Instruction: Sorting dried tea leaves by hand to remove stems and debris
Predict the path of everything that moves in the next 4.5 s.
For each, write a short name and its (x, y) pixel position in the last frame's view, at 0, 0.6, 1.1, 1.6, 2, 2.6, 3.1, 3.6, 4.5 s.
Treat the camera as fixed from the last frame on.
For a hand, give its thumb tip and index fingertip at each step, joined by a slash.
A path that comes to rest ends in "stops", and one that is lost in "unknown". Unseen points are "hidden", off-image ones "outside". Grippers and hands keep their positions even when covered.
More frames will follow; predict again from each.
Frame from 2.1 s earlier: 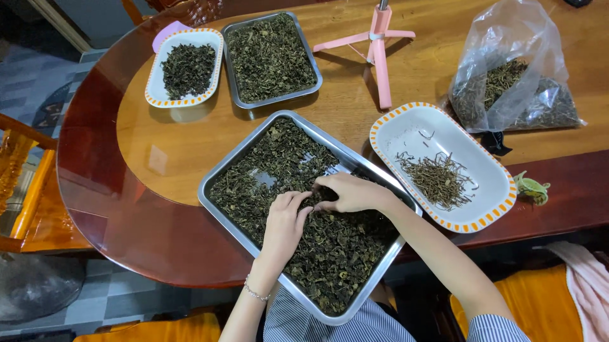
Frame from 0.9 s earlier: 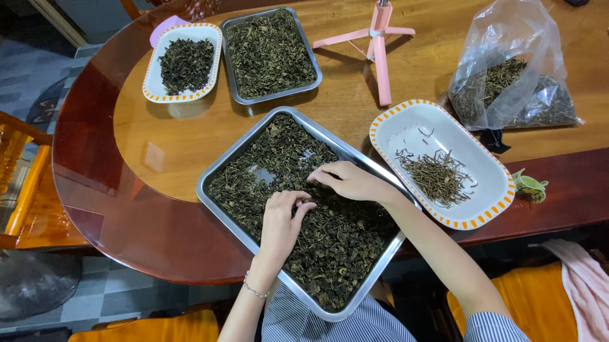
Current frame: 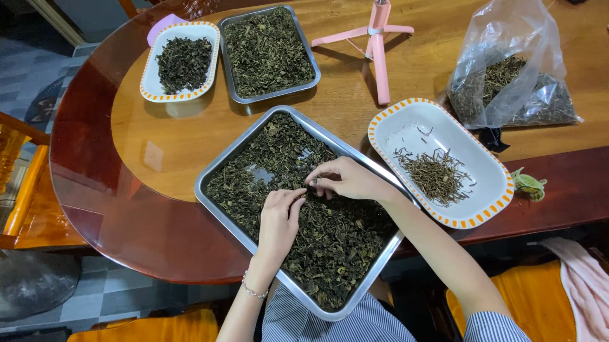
left hand: (301, 198)/(306, 192) (314, 205)/(306, 204) (308, 204)/(306, 199) (303, 200)/(306, 191) (306, 199)/(307, 193) (303, 197)/(305, 195) (303, 198)/(302, 189) (311, 204)/(299, 188) (342, 248)/(309, 177)
right hand: (314, 183)/(309, 186) (313, 188)/(309, 188) (306, 200)/(304, 196) (307, 196)/(312, 194) (308, 196)/(311, 193) (310, 199)/(316, 197) (309, 183)/(315, 184) (310, 188)/(312, 168) (301, 191)/(311, 200)

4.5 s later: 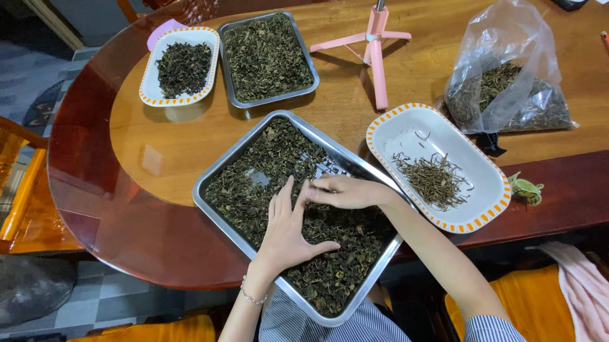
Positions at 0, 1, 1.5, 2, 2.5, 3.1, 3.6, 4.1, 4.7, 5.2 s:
handful of dried tea leaves: hidden (311, 187) (299, 178) (298, 190) (294, 193) (285, 203) (282, 213) stops
left hand: (341, 252)/(308, 181) (335, 244)/(293, 171) (285, 170)/(299, 158) (284, 169)/(296, 171) (283, 169)/(297, 164) (281, 185)/(289, 170) (279, 192)/(289, 177) (281, 192)/(291, 177) (285, 195)/(290, 188) (283, 197)/(286, 192)
right hand: (300, 194)/(309, 203) (295, 198)/(294, 188) (286, 167)/(283, 163) (284, 191)/(288, 188) (292, 175)/(290, 173) (297, 172)/(289, 171) (281, 199)/(284, 189) (282, 194)/(285, 192) (286, 188)/(284, 186) (288, 187)/(283, 185)

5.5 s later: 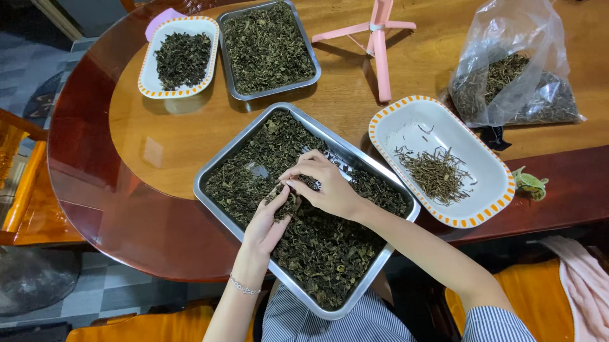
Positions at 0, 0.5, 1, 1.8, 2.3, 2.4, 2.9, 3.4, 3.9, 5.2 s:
left hand: (282, 196)/(285, 194) (286, 189)/(290, 187) (282, 183)/(291, 179) (274, 185)/(286, 180) (280, 193)/(287, 184) (284, 194)/(289, 185) (280, 189)/(286, 179) (281, 187)/(293, 178) (283, 186)/(295, 182) (277, 193)/(288, 183)
right hand: (288, 181)/(283, 180) (288, 184)/(284, 175) (291, 174)/(280, 172) (279, 198)/(278, 188) (286, 179)/(284, 182) (285, 181)/(285, 183) (282, 186)/(284, 180) (288, 175)/(288, 172) (287, 178)/(290, 174) (284, 191)/(284, 184)

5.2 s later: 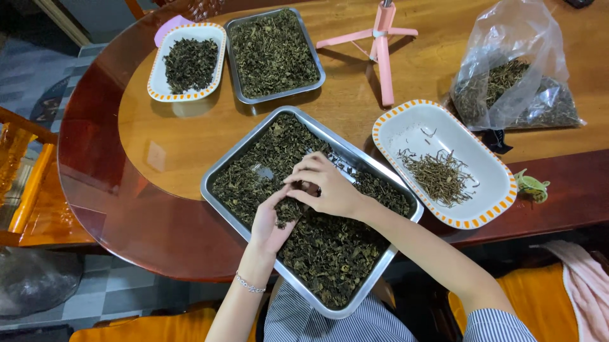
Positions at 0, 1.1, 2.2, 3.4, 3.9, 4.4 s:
left hand: (282, 193)/(293, 184) (273, 179)/(297, 178) (269, 176)/(297, 171) (318, 207)/(314, 168) (275, 180)/(265, 152) (271, 176)/(273, 165)
right hand: (289, 192)/(290, 184) (289, 198)/(288, 195) (284, 202)/(287, 192) (308, 170)/(302, 165) (308, 172)/(300, 170) (317, 174)/(300, 166)

